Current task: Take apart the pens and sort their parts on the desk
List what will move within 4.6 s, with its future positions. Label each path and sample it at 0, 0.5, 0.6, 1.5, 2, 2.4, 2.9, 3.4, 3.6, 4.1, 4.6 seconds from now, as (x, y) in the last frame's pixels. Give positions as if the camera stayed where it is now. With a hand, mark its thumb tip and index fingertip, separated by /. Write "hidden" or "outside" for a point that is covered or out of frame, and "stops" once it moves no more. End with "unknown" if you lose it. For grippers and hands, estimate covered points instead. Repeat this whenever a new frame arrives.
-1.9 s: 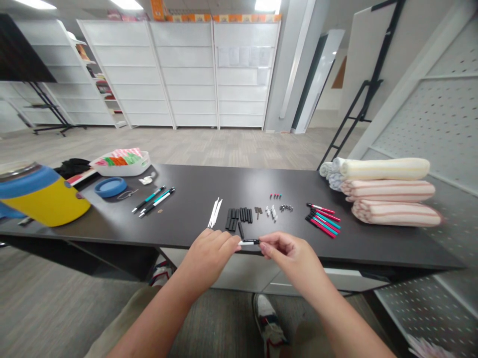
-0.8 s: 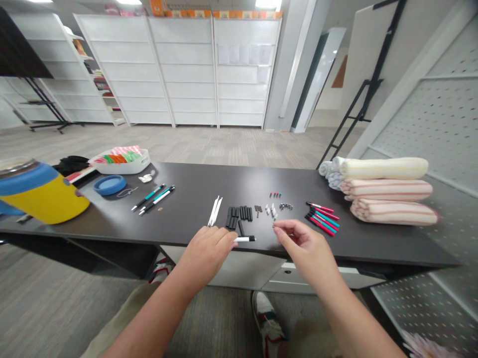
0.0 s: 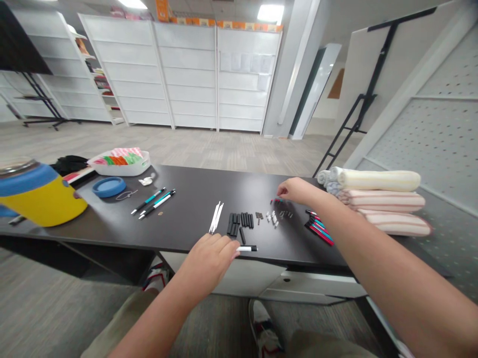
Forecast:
white pen with black grip: (244, 249) (244, 249) (244, 249) (244, 248) (242, 246) (240, 237) (240, 238) (231, 234) (235, 228) (228, 226) (236, 233)
left hand: (237, 254)/(237, 252) (235, 254)/(236, 252) (235, 254)/(236, 252) (236, 253)/(236, 252) (236, 253)/(236, 247) (228, 242)/(231, 235) (228, 243)/(230, 239) (243, 239)/(245, 233) (244, 231)/(251, 228) (225, 226)/(231, 224) (234, 236)/(233, 233)
right hand: (285, 195)/(279, 196) (279, 203)/(275, 204) (280, 204)/(274, 206) (285, 199)/(283, 200) (247, 245)/(245, 250) (256, 234)/(256, 240) (255, 235)/(254, 240) (249, 234)/(245, 239) (250, 226)/(243, 228) (252, 225)/(247, 240) (250, 228)/(258, 251)

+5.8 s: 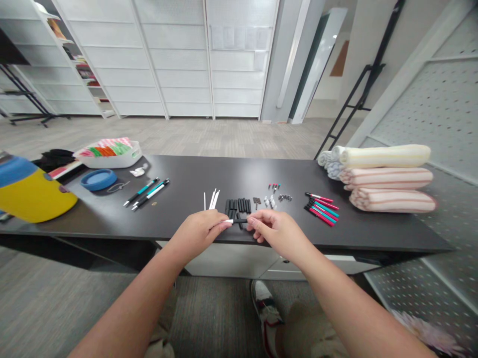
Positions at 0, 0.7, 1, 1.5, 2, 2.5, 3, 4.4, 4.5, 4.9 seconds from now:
white pen with black grip: (231, 221) (230, 220) (229, 220) (229, 220) (230, 221) (229, 221) (230, 221) (235, 224) (235, 225) (241, 236)
left hand: (228, 224)/(229, 225) (228, 223)/(228, 225) (228, 222)/(228, 225) (229, 222)/(227, 225) (229, 223)/(228, 225) (229, 223)/(228, 225) (229, 223)/(228, 225) (231, 228)/(229, 226) (231, 229)/(229, 227) (241, 241)/(230, 242)
right hand: (247, 222)/(247, 223) (250, 220)/(249, 220) (284, 209)/(282, 209) (290, 208)/(291, 204) (289, 207)/(285, 210) (288, 206)/(283, 206) (287, 207)/(282, 205) (247, 225)/(246, 230) (247, 227)/(245, 231) (245, 238)/(244, 240)

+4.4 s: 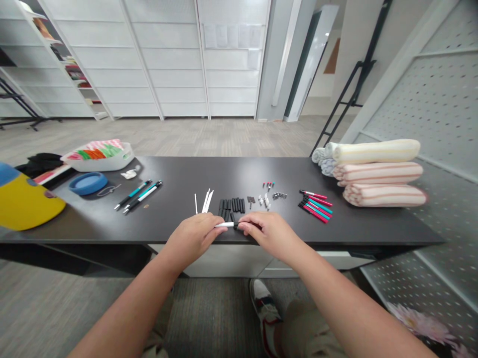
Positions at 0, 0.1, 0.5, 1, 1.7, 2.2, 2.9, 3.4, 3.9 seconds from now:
white pen with black grip: (229, 225) (228, 225) (235, 236) (232, 250) (229, 253) (210, 238) (200, 222) (192, 221) (179, 222)
black pen tube: hidden hidden (255, 232) (256, 237) (257, 236) (246, 224) (241, 223) (219, 211) (212, 200)
left hand: (224, 229)/(223, 227) (224, 230)/(223, 228) (234, 242)/(224, 243) (228, 255)/(218, 263) (222, 257)/(212, 277) (200, 246)/(205, 259) (198, 229)/(205, 242) (190, 228)/(199, 240) (177, 230)/(188, 242)
right hand: (241, 226)/(240, 231) (240, 227)/(239, 231) (238, 238)/(238, 241) (241, 250)/(241, 251) (242, 251)/(240, 248) (242, 229)/(240, 225) (240, 227)/(234, 223) (215, 213)/(211, 212) (212, 198)/(212, 195)

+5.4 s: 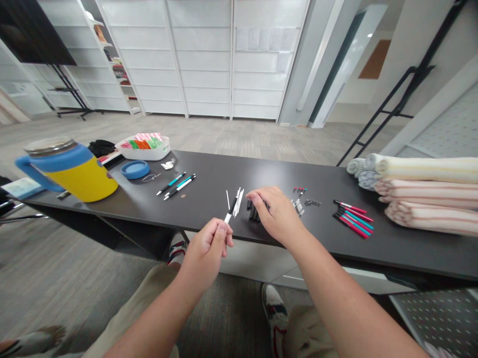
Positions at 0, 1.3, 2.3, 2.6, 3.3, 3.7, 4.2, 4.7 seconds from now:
white pen with black grip: (229, 216) (261, 225) (257, 228) (256, 223) stops
black pen tube: (250, 202) (284, 224) (284, 226) (283, 224) (280, 222) (281, 222) (279, 222) (277, 221)
left hand: (226, 224)/(232, 237) (262, 228)/(263, 227) (255, 224)/(249, 240) (258, 229)/(256, 224) (256, 223)/(254, 228) stops
right hand: (252, 196)/(247, 201) (282, 223)/(279, 227) (274, 227)/(272, 233) (274, 224)/(271, 226) (273, 225)/(270, 224) (273, 223)/(271, 227) (272, 225)/(269, 225) (272, 225)/(268, 221)

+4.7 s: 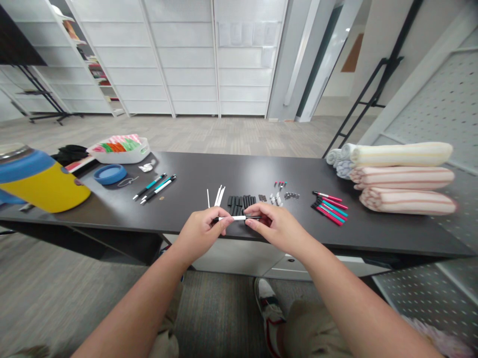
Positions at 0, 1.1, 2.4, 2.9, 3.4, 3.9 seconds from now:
black pen tube: (254, 217) (254, 217) (255, 215) (256, 216) (257, 215) (264, 211)
left hand: (231, 219)/(230, 226) (232, 219)/(230, 226) (227, 221)/(241, 210) (232, 223)/(245, 217) (230, 222)/(245, 216) (228, 218)/(240, 213)
right hand: (248, 222)/(245, 217) (250, 222)/(248, 219) (251, 222)/(250, 220) (251, 222)/(248, 220) (251, 220)/(249, 219) (256, 214)/(255, 214)

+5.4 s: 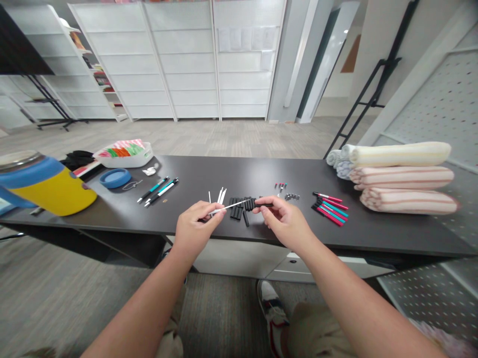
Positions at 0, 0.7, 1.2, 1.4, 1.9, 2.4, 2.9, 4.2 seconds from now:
black pen tube: (264, 205) (253, 219) stops
thin white ink refill: (235, 204) (236, 204) (236, 205) (237, 206) (240, 214) (237, 211) (238, 213) (244, 203)
right hand: (260, 210)/(257, 205) (253, 221)/(251, 222) (251, 222)/(249, 223) (255, 217)/(254, 218) (255, 214)/(253, 216) (270, 209)/(268, 210) (268, 209)/(272, 213) (262, 210)/(261, 213)

